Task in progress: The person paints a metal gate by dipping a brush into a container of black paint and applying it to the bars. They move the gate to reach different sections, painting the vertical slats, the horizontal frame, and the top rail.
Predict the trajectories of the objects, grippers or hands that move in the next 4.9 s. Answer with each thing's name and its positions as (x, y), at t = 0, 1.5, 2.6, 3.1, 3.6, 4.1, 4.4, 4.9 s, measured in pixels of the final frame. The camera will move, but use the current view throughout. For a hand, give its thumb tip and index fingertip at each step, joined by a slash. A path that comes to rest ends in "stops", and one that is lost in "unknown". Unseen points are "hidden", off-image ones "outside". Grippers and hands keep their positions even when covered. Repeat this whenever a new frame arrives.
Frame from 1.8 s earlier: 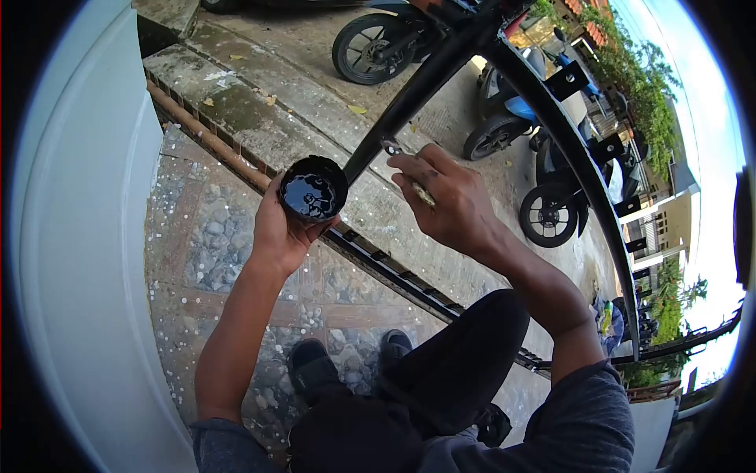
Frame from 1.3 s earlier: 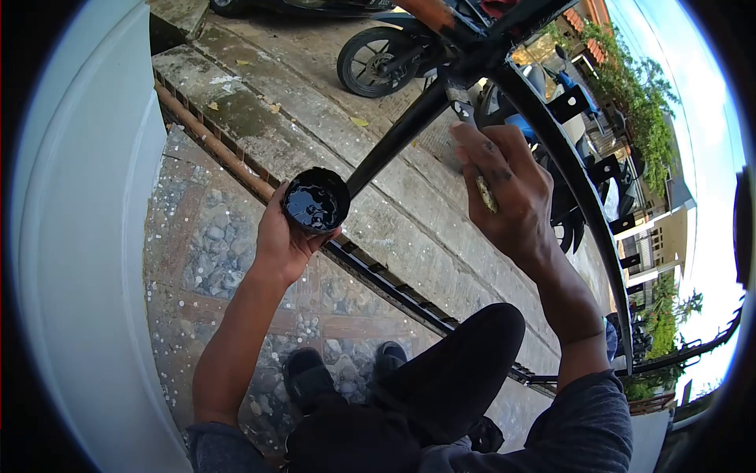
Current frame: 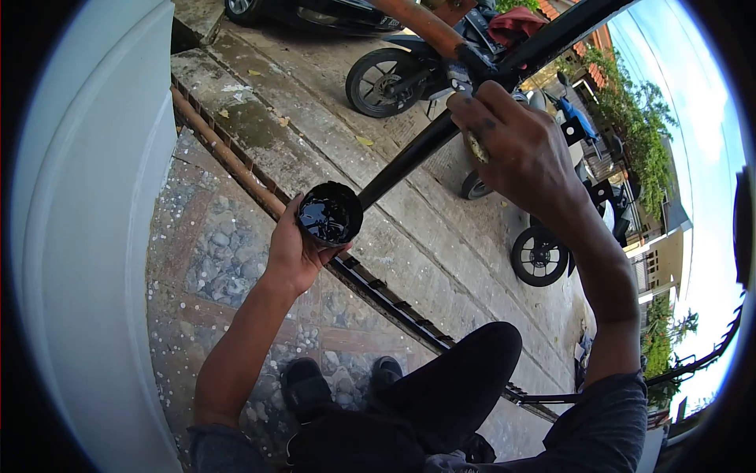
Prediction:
small container of black paint: (330, 214) (316, 238) (284, 182) (391, 213) (427, 208) (510, 175) (455, 182) (416, 170)
gray-handled paintbrush: (467, 112) (412, 188) (486, 163) (428, 224) (439, 203) (447, 211) (405, 241) (406, 227)
left hand: (298, 195)/(330, 197) (287, 222)/(314, 222) (275, 155)/(309, 162) (388, 197)/(407, 201) (434, 188)/(427, 195) (521, 164)/(487, 171) (460, 169)/(459, 176) (414, 157)/(428, 164)
right hand: (471, 127)/(459, 106) (417, 188)/(415, 178) (508, 187)/(492, 174) (437, 221)/(429, 216) (452, 210)/(443, 203) (455, 218)/(448, 212) (409, 237)/(401, 236) (412, 222)/(403, 222)

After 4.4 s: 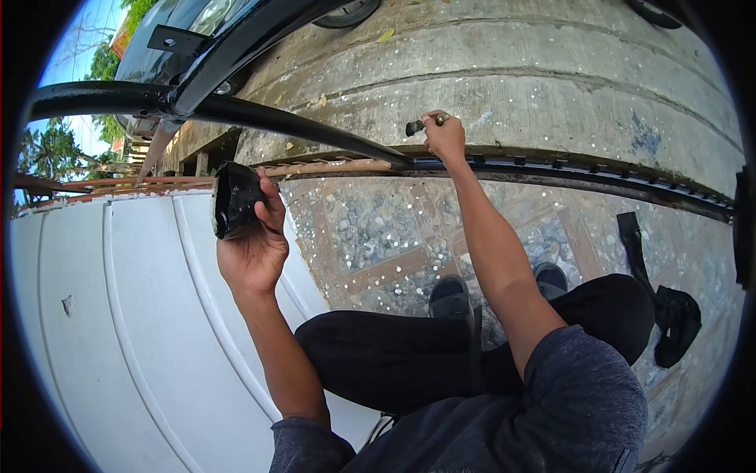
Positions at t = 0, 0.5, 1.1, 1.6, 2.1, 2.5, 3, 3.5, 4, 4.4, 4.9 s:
small container of black paint: (237, 200) (236, 209) (226, 196) (227, 189) (225, 189) (226, 190) (218, 196) (215, 197) (252, 172) (317, 151) (472, 207)
gray-handled paintbrush: (426, 123) (376, 139) (144, 130) (91, 81) (58, 160) (47, 178) (99, 187) (127, 186) (107, 120) hidden hidden
left hand: (226, 198)/(249, 170) (227, 209)/(241, 187) (216, 203)/(216, 179) (216, 195)/(220, 171) (213, 200)/(218, 172) (214, 201)/(218, 174) (210, 211)/(212, 185) (205, 214)/(209, 185) (230, 189)/(247, 152) (281, 156)/(324, 125) (422, 184)/(491, 176)
right hand: (423, 119)/(421, 121) (374, 132)/(373, 137) (137, 137)/(140, 119) (80, 93)/(98, 79) (60, 172)/(64, 165) (56, 176)/(47, 181) (110, 187)/(92, 197) (135, 190)/(117, 185) (100, 124)/(105, 111) unknown

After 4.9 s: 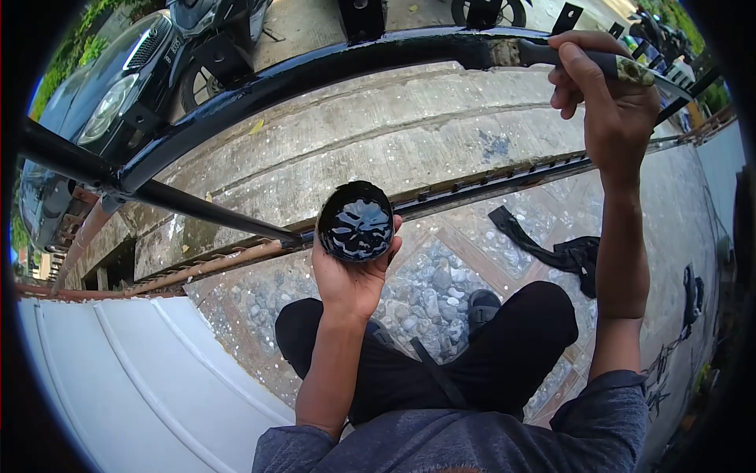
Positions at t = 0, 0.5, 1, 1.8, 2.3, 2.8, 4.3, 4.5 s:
small container of black paint: (356, 222) (445, 200) (463, 178) (452, 198) (468, 198) (466, 202) (503, 204) (543, 195)
gray-handled paintbrush: (552, 56) (662, 137) (590, 168) (532, 191) (507, 184) (503, 190) (639, 241) (639, 219)
left hand: (319, 217)/(361, 198) (427, 188)/(458, 177) (452, 164)/(474, 157) (455, 185)/(455, 171) (472, 188)/(465, 175) (468, 193)/(466, 178) (488, 189)/(511, 188) (530, 180)/(547, 182)
right hand: (572, 50)/(554, 39) (678, 155)/(673, 139) (669, 65)/(657, 62) (533, 190)/(530, 189) (509, 186)/(505, 185) (505, 193)/(502, 190) (649, 251)/(645, 245) (648, 227)/(645, 221)

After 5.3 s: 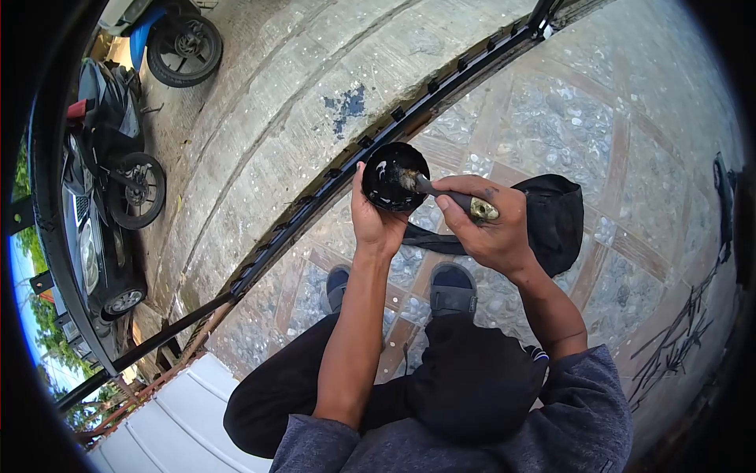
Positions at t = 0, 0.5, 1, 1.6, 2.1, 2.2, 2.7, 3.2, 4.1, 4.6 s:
small container of black paint: (396, 177) (404, 152) (397, 144) (360, 170) (361, 168) (359, 169) (360, 169) (354, 171) (353, 174) (347, 177)
gray-handled paintbrush: (443, 193) (442, 168) (466, 142) (431, 128) (445, 118) (447, 115) (418, 144) (438, 129) (409, 145) (419, 136)
left hand: (358, 165)/(394, 154) (384, 142)/(408, 134) (381, 137)/(403, 129) (346, 163)/(366, 153) (350, 161)/(368, 149) (349, 162)/(367, 151) (347, 160)/(368, 149) (344, 163)/(363, 153) (341, 166)/(362, 155) (335, 167)/(355, 156)
right hand: (445, 200)/(442, 182) (462, 177)/(451, 170) (473, 157)/(467, 153) (429, 137)/(429, 140) (446, 128)/(445, 131) (447, 127)/(447, 129) (420, 156)/(421, 157) (434, 144)/(434, 142) (412, 149)/(402, 150) (414, 145)/(417, 148)

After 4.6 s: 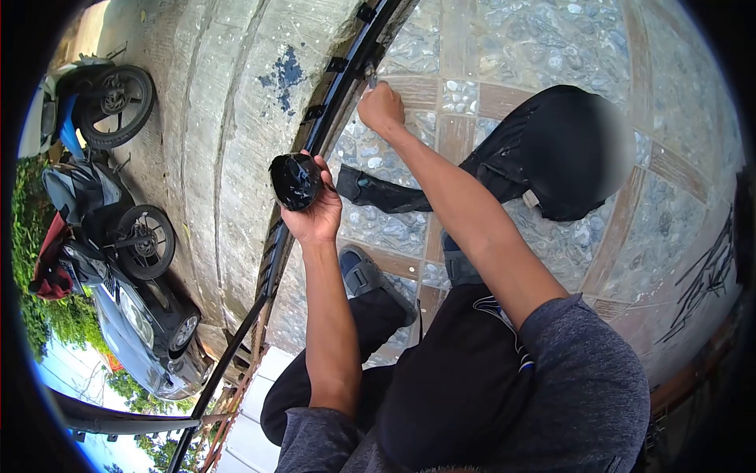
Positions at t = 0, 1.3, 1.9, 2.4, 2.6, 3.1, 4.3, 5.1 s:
small container of black paint: (295, 182) (292, 188) (284, 215) (285, 262) (287, 273) (284, 290) (259, 320) (267, 326)
gray-handled paintbrush: (372, 82) (390, 58) (378, 72) (364, 100) (348, 129) (340, 141) (292, 218) (297, 221)
left hand: (278, 178)/(295, 153) (278, 183)/(295, 158) (270, 211)/(289, 183) (273, 259)/(285, 231) (276, 271)/(285, 243) (273, 289)/(280, 262) (240, 314)/(257, 296) (253, 325)/(259, 308)
right hand: (368, 97)/(376, 96) (390, 69)/(392, 72) (381, 86)/(384, 87) (370, 112)/(374, 111) (350, 141)/(356, 137) (344, 152)/(348, 150) (305, 224)/(327, 219) (302, 227)/(306, 229)

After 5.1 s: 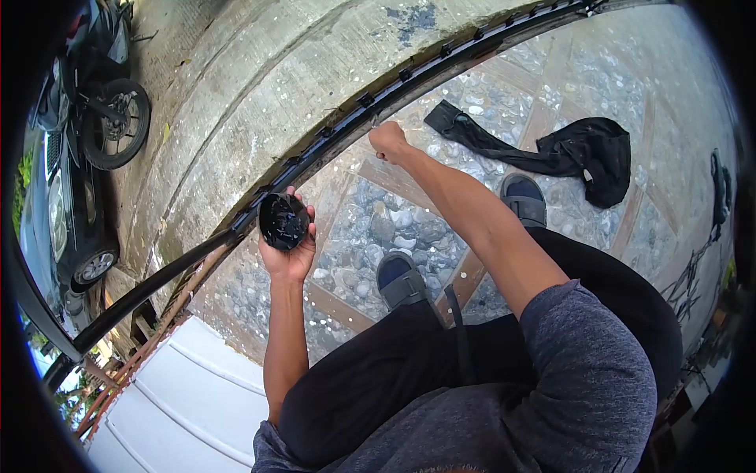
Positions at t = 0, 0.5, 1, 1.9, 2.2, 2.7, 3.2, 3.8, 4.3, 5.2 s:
small container of black paint: (283, 221) (278, 221) (252, 261) (257, 290) (260, 277) (269, 275) (280, 294) (273, 307) (271, 311) (268, 310)
gray-handled paintbrush: (377, 124) (375, 127) (335, 157) (299, 183) (246, 274) (255, 284) (272, 217) (262, 222) (278, 206) (296, 191)
left hand: (262, 211)/(290, 188) (258, 215)/(282, 193) (238, 262)/(244, 243) (246, 296)/(249, 278) (250, 285)/(251, 268) (261, 285)/(259, 267) (273, 306)/(272, 287) (267, 316)/(264, 298) (265, 318)/(261, 302) (260, 317)/(257, 298)
right hand: (379, 132)/(377, 139) (372, 138)/(368, 144) (334, 166)/(332, 172) (300, 186)/(303, 195) (247, 273)/(259, 264) (254, 284)/(268, 276) (275, 219)/(288, 220) (264, 221)/(276, 228) (278, 208)/(287, 210) (296, 194)/(307, 198)

